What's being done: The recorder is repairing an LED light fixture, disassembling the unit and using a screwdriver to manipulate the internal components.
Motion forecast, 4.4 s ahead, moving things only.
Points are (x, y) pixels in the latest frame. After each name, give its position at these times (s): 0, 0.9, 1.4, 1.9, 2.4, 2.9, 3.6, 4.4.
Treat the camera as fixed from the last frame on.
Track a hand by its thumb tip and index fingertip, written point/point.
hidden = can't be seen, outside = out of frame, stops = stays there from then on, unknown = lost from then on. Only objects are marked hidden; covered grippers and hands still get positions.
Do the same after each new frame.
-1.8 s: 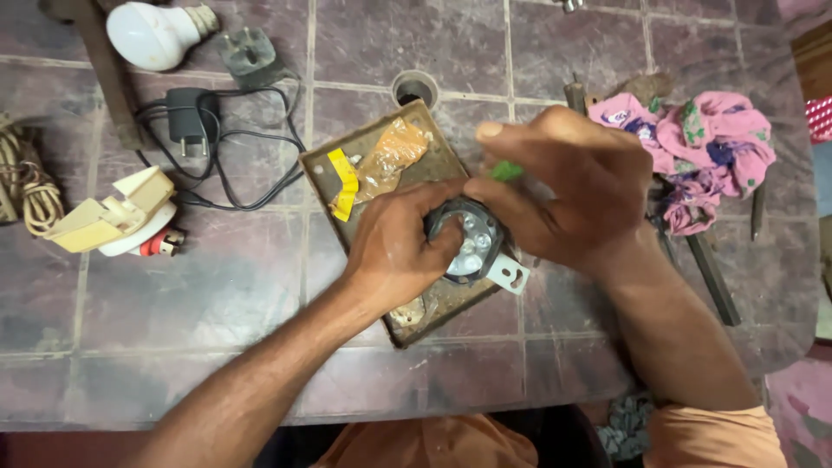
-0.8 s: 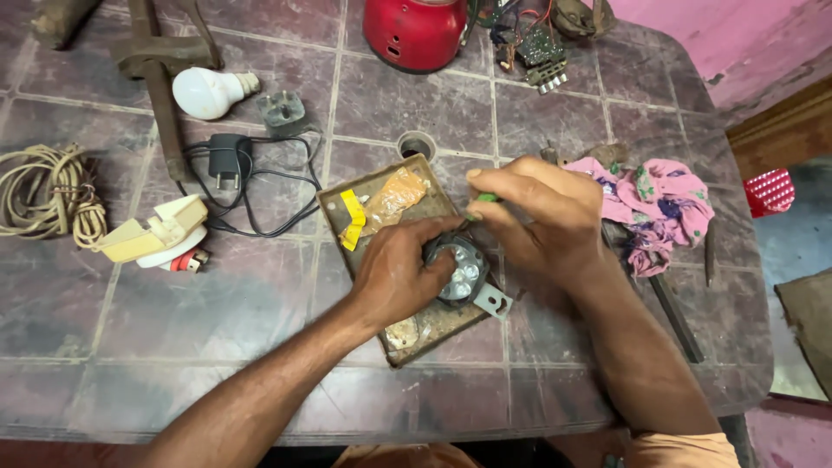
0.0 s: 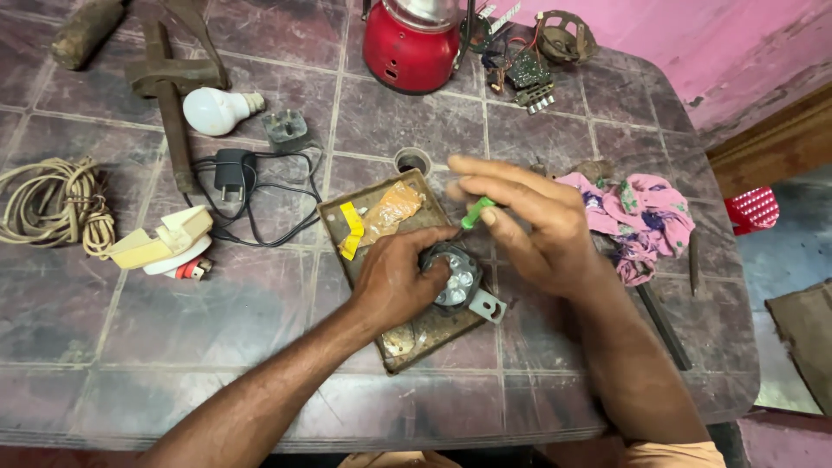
right hand: (479, 206)/(466, 180) (467, 204)/(473, 176) (487, 194)/(467, 171) (483, 195)/(487, 178) (459, 196)/(465, 164) (461, 197)/(465, 180) (464, 200)/(456, 167) (465, 197)/(479, 183)

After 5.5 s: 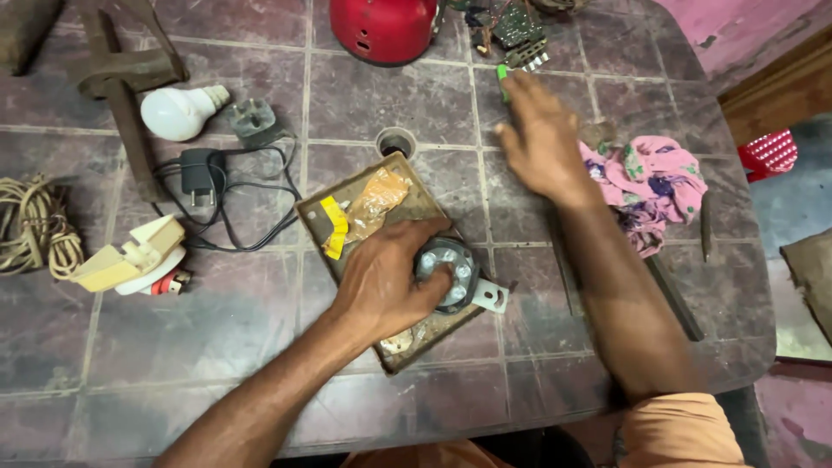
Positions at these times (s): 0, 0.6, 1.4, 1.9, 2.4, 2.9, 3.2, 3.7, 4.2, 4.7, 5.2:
round black LED light with metal bracket: (447, 273) (451, 262) (436, 252) (437, 255) (432, 254) (452, 283) stops
green-handled screwdriver: (504, 83) (502, 115) (453, 169) (435, 184) (417, 204) (433, 215) (435, 228) (435, 222) (446, 222) (445, 229) (431, 232)
rusty rectangular metal tray: (393, 259) (393, 259) (393, 259) (393, 259) (393, 259) (409, 287) (416, 290) stops
left hand: (443, 272)/(443, 223) (432, 257)/(436, 218) (432, 248)/(428, 215) (434, 249)/(426, 217) (431, 250)/(419, 205) (452, 279)/(438, 236) (455, 276)/(446, 249) (456, 277)/(449, 245) (453, 277)/(444, 251) (455, 276)/(441, 247) (458, 280)/(451, 248)
right hand: (509, 117)/(511, 88) (500, 142)/(512, 69) (436, 190)/(461, 120) (421, 205)/(432, 141) (429, 198)/(412, 170) (420, 220)/(421, 198) (411, 241)/(421, 207) (413, 241)/(416, 188) (413, 231)/(444, 192) (437, 235)/(433, 218) (435, 223)/(411, 203)

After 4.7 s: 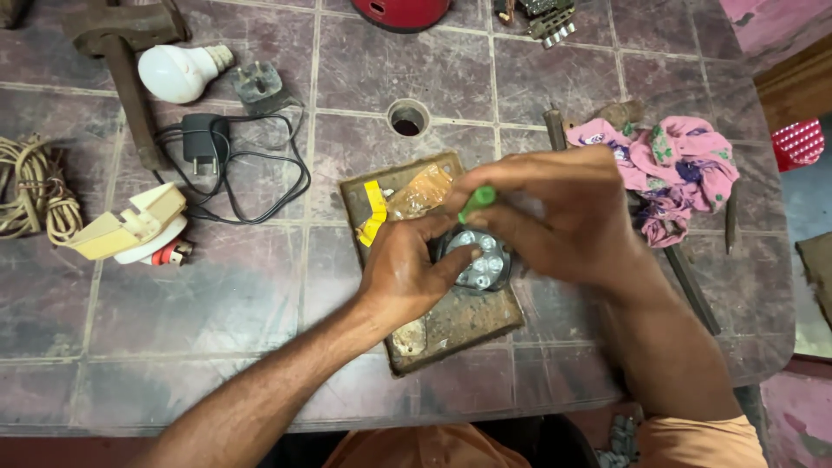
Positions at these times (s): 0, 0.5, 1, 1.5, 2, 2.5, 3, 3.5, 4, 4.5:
round black LED light with metal bracket: (474, 260) (477, 264) (475, 262) (479, 259) (477, 266) (460, 224) (454, 229) stops
green-handled screwdriver: (474, 204) (466, 207) (485, 189) (470, 214) (482, 203) (573, 167) (545, 146) (530, 148) (518, 158) (519, 154)
left hand: (477, 254)/(463, 223) (481, 258)/(474, 224) (477, 255)/(468, 221) (481, 253)/(471, 224) (481, 262)/(472, 230) (452, 222)/(441, 167) (464, 226)/(451, 194) (468, 228)/(453, 196) (469, 232)/(466, 189) (468, 233)/(463, 190)
right hand: (465, 210)/(462, 191) (473, 197)/(445, 174) (460, 184)/(501, 154) (472, 211)/(454, 198) (459, 210)/(479, 187) (567, 159)/(581, 128) (534, 140)/(544, 110) (523, 140)/(530, 124) (504, 167)/(507, 134) (491, 156)/(524, 137)

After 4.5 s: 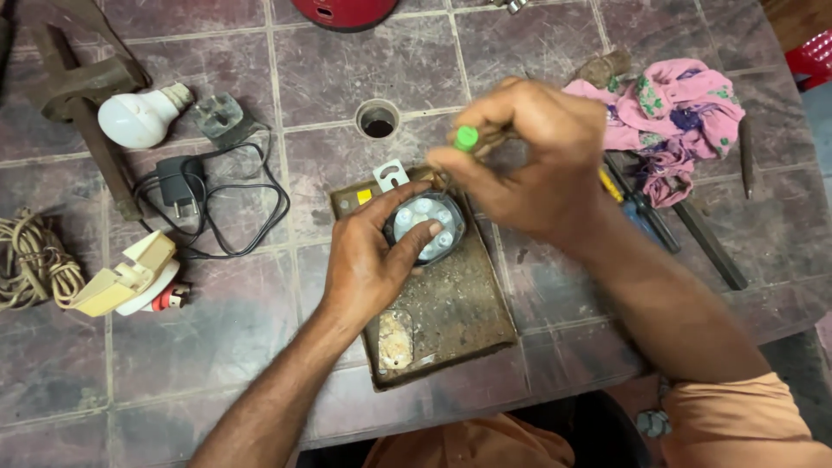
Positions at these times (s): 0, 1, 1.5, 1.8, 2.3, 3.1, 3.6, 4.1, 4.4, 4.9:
green-handled screwdriver: (460, 146) (447, 152) (462, 149) (467, 143) (500, 169) (483, 172) (469, 171) (479, 173) (468, 173) (481, 175)
right hand: (431, 153)/(463, 127) (455, 144)/(427, 115) (441, 147)/(460, 129) (440, 146)/(472, 132) (478, 170)/(495, 139) (459, 170)/(471, 127) (440, 170)/(455, 138) (462, 170)/(483, 147) (447, 178)/(449, 140) (437, 187)/(472, 142)

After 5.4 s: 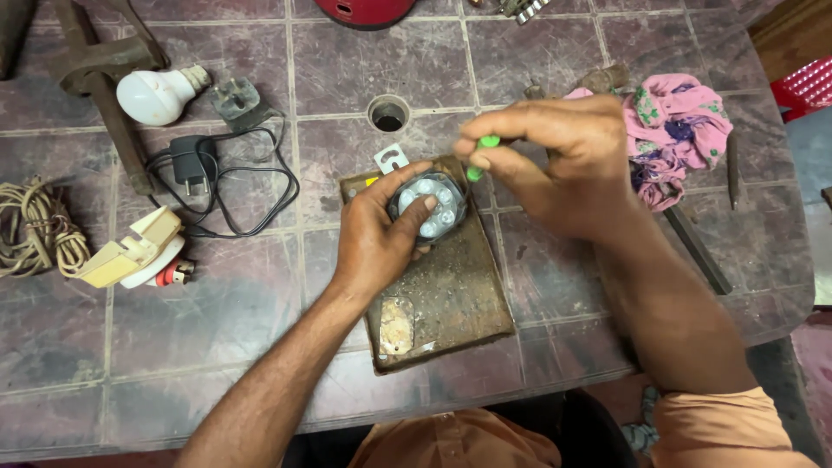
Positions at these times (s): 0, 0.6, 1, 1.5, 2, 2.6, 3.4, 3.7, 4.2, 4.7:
round black LED light with metal bracket: (429, 205) (427, 205) (428, 206) (434, 211) (443, 178) (466, 166) (471, 147) (461, 39) (444, 22) (444, 22)
green-handled screwdriver: (481, 159) (477, 158) (494, 160) (537, 129) (503, 178) (502, 139) (523, 112) outside outside (496, 226)
rusty rectangular metal tray: (428, 264) (428, 264) (428, 264) (428, 264) (428, 264) (428, 264) (428, 264) (411, 260) (413, 260) (422, 257)
left hand: (436, 203)/(432, 166) (434, 202)/(430, 166) (435, 202)/(432, 167) (439, 209)/(433, 170) (416, 197)/(384, 137) (387, 183)/(376, 154) (410, 190)/(402, 172) (401, 189)/(388, 174) (367, 166)/(351, 156) (339, 176)/(334, 159)
right hand: (471, 155)/(463, 131) (492, 147)/(465, 120) (482, 149)/(492, 127) (539, 103)/(555, 72) (473, 140)/(440, 139) (471, 196)/(450, 146) (489, 169)/(476, 116) (463, 41)/outside outside (484, 245)/(507, 230)

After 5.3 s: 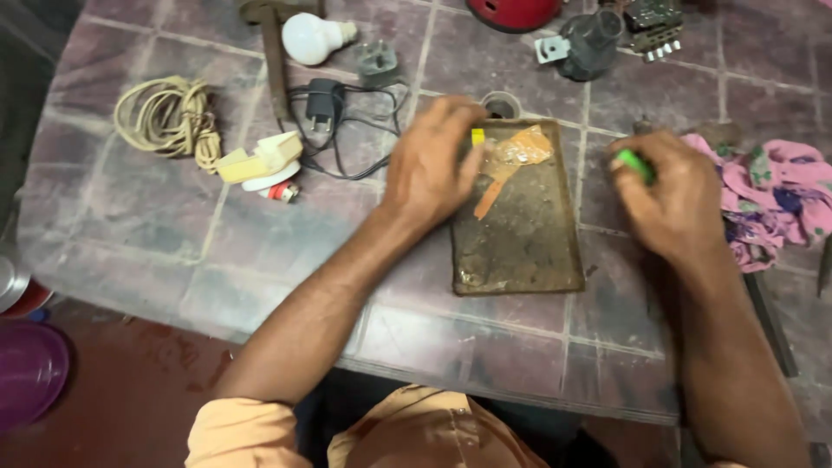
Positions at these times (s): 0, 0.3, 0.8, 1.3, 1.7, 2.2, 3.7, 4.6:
green-handled screwdriver: (634, 165) (649, 144) (600, 169) (605, 159) (633, 153) (688, 180) (611, 205) (607, 203)
grey three-pin plug: (377, 62) (377, 62) (377, 62) (377, 62) (445, 96) (554, 151) (575, 188) (575, 182)
left hand: (482, 143)/(480, 115) (498, 192)/(499, 140) (359, 278)/(345, 255) (398, 88)/(392, 56) (402, 64)/(413, 17) (557, 180)/(559, 120) (564, 206)/(575, 155) outside
right hand: (606, 172)/(607, 156) (637, 146)/(639, 135) (597, 170)/(597, 158) (607, 165)/(605, 142) (631, 161)/(629, 135) (646, 168)/(640, 155) (559, 230)/(608, 128) (566, 199)/(593, 150)

